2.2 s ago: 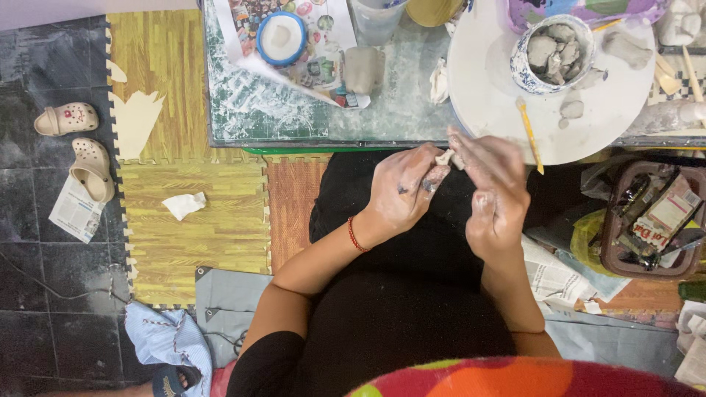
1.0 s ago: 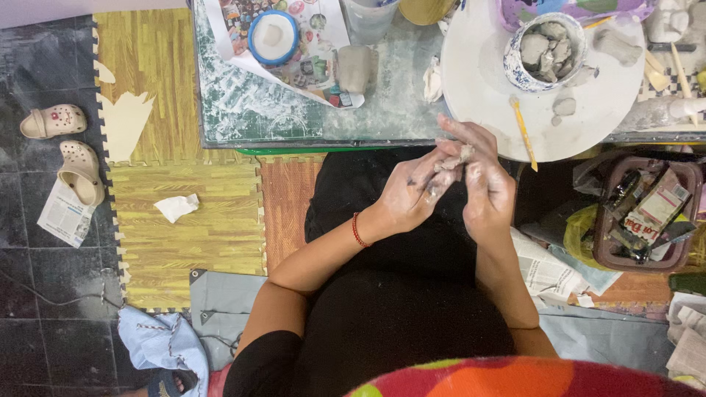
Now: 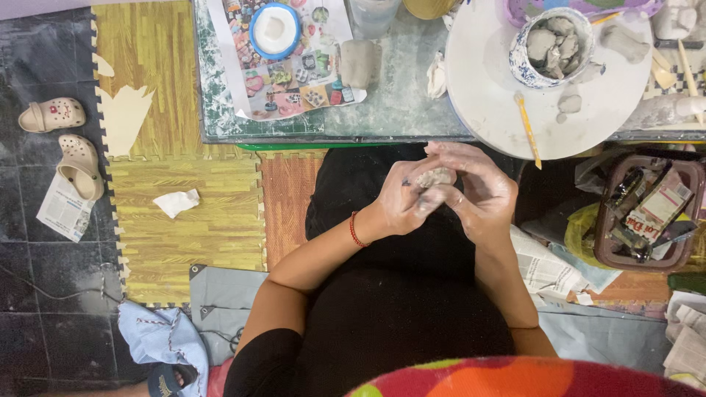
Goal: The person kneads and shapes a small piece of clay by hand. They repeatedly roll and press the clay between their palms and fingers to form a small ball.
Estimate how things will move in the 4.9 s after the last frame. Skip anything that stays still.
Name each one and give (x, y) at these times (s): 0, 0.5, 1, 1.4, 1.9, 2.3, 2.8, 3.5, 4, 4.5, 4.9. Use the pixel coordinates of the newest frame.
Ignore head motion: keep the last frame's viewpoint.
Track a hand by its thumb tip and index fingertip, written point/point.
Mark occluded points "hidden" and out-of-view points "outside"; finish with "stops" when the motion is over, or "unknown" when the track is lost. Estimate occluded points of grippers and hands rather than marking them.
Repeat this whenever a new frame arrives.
small piece of gray clay: (437, 176) (443, 182) (449, 171) (447, 177) (449, 179) (463, 181) (466, 170) (457, 192) (449, 192) (449, 184) (441, 179)
left hand: (445, 190)/(448, 183) (452, 189)/(457, 177) (463, 200)/(457, 166) (454, 193)/(460, 179) (441, 191)/(452, 189) (440, 170)/(464, 162) (452, 172)/(473, 164) (453, 177)/(470, 176) (449, 174)/(471, 179) (445, 170)/(469, 180) (445, 176)/(467, 166)
right hand: (436, 192)/(445, 160) (457, 202)/(469, 143) (442, 178)/(452, 149) (458, 182)/(454, 162) (451, 193)/(440, 163) (443, 188)/(449, 162) (442, 208)/(470, 141) (443, 203)/(462, 143) (512, 183)/(460, 140) (517, 173)/(465, 138) (512, 175)/(473, 140)

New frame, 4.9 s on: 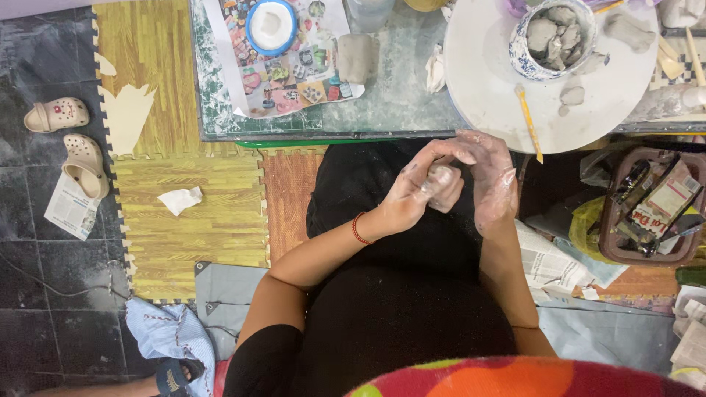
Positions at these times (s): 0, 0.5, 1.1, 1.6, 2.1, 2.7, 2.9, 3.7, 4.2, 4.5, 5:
small piece of gray clay: (441, 176) (442, 177) (443, 176) hidden hidden hidden (518, 173) (430, 190) (440, 188) (444, 181) (429, 177)
left hand: (445, 173)/(468, 163) (436, 166)/(454, 167) (433, 175)/(459, 208) (446, 186)/(460, 222) (459, 233)/(475, 240) (415, 171)/(475, 192) (394, 125)/(472, 113) (433, 146)/(493, 122) (430, 141)/(496, 128) (433, 144)/(489, 120) (407, 125)/(469, 119)
right hand: (514, 172)/(474, 136) (512, 174)/(465, 137) (439, 183)/(449, 157) (439, 191)/(444, 167) (441, 201)/(441, 177) (450, 192)/(459, 176) (504, 181)/(522, 140) (425, 201)/(464, 138) (435, 192)/(440, 172) (443, 177)/(437, 169) (417, 198)/(429, 162)

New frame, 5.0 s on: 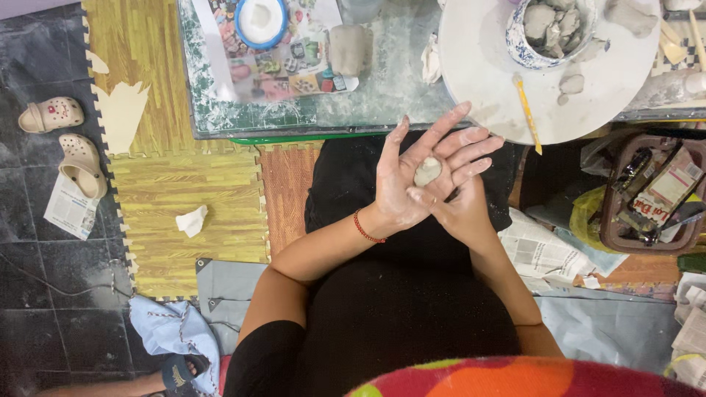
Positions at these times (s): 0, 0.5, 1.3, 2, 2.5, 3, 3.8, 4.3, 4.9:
small piece of gray clay: (427, 171) (437, 174) (446, 174) (441, 168) (442, 174) (445, 167) (467, 177) (448, 184) (527, 192)
left hand: (403, 118)/(467, 110) (427, 133)/(483, 128) (430, 138)/(490, 122) (413, 131)/(483, 126) (423, 145)/(474, 160) (418, 133)/(485, 119) (446, 169)/(502, 145) (392, 160)/(448, 100) (475, 268)/(520, 232)
right hand: (416, 192)/(427, 156) (443, 174)/(449, 155) (446, 177)/(446, 163) (436, 178)/(441, 162) (445, 177)/(455, 168) (433, 183)/(444, 154) (464, 177)/(469, 153) (444, 193)/(464, 180) (530, 207)/(526, 185)

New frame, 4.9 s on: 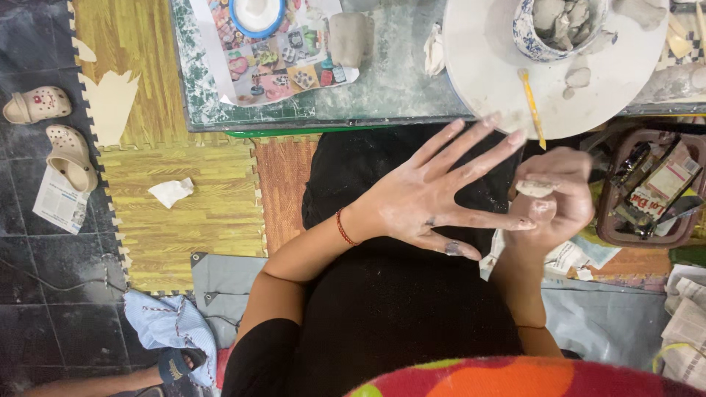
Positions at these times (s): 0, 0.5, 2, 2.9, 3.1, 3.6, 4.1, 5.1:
small piece of gray clay: (534, 187) (450, 206) (473, 180) (470, 168) (468, 168) (462, 175) (477, 188) (465, 195)
left hand: (479, 265)/(526, 229) (467, 234)/(508, 188) (448, 178)/(465, 186) (470, 172)/(461, 170) (478, 199)/(457, 169) (471, 189)/(461, 181) (466, 212)/(478, 183) (457, 208)/(461, 202)
right hand: (536, 203)/(532, 180) (451, 224)/(461, 199) (458, 189)/(482, 177) (477, 172)/(495, 167) (475, 171)/(490, 167) (499, 192)/(482, 169) (480, 195)/(473, 181) (453, 211)/(461, 178)

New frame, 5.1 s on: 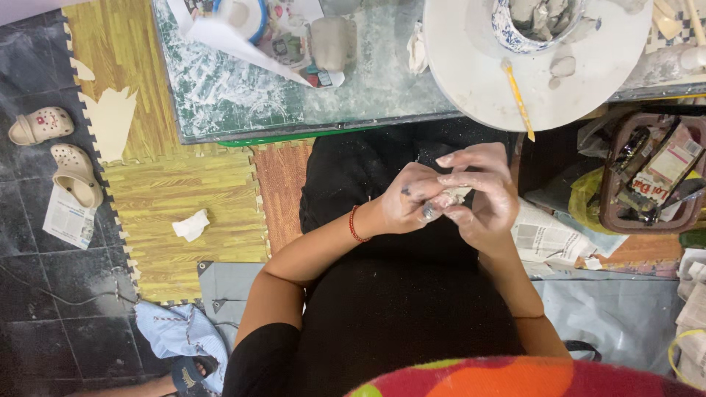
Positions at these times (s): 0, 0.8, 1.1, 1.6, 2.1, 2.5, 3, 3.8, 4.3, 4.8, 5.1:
small piece of gray clay: (456, 193) hidden hidden hidden (435, 184) (438, 187) (441, 191) hidden hidden (449, 175) (452, 195)
left hand: (448, 206)/(453, 199) (434, 159)/(445, 122) (361, 124)/(400, 51) (402, 216)/(411, 120) (399, 182)/(417, 86) (384, 137)/(417, 48) (392, 165)/(410, 66) (446, 156)/(479, 72) (459, 124)/(516, 92) (394, 174)/(439, 77) (418, 207)/(424, 88)
right hand: (442, 210)/(449, 176) (415, 197)/(444, 103) (349, 236)/(350, 159) (399, 192)/(444, 127) (498, 133)/(532, 75) (451, 181)/(511, 64) (429, 217)/(519, 132) (410, 233)/(511, 134) (412, 226)/(486, 130) (437, 197)/(473, 88) (439, 192)/(497, 94)

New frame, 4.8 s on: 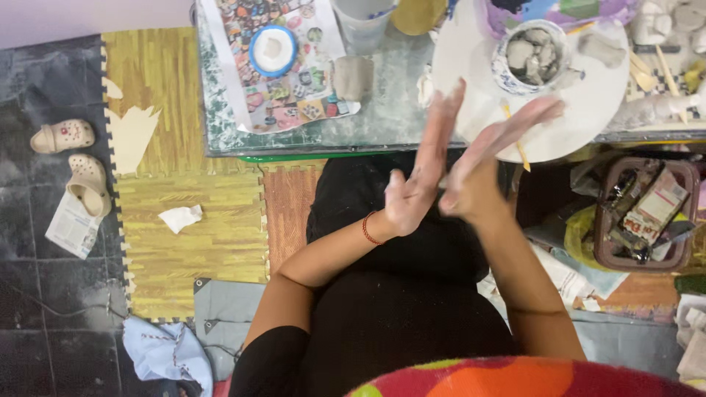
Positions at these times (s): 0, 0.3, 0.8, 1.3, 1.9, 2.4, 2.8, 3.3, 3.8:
small piece of gray clay: (443, 183) (445, 198) (437, 184) hidden hidden (446, 195) (438, 201) stops
left hand: (398, 172)/(437, 101) (417, 202)/(425, 107) (403, 192)/(418, 98) (412, 205)/(443, 107) (420, 179)/(446, 99) (427, 170)/(464, 108) (423, 162)/(473, 122) (430, 157)/(478, 121) (428, 164)/(470, 116)
right hand: (432, 205)/(465, 116) (434, 199)/(484, 120) (411, 184)/(475, 137) (412, 206)/(457, 146) (430, 213)/(465, 148) (470, 223)/(566, 154) (451, 243)/(527, 185) (511, 264)/(490, 221) (447, 238)/(514, 188)

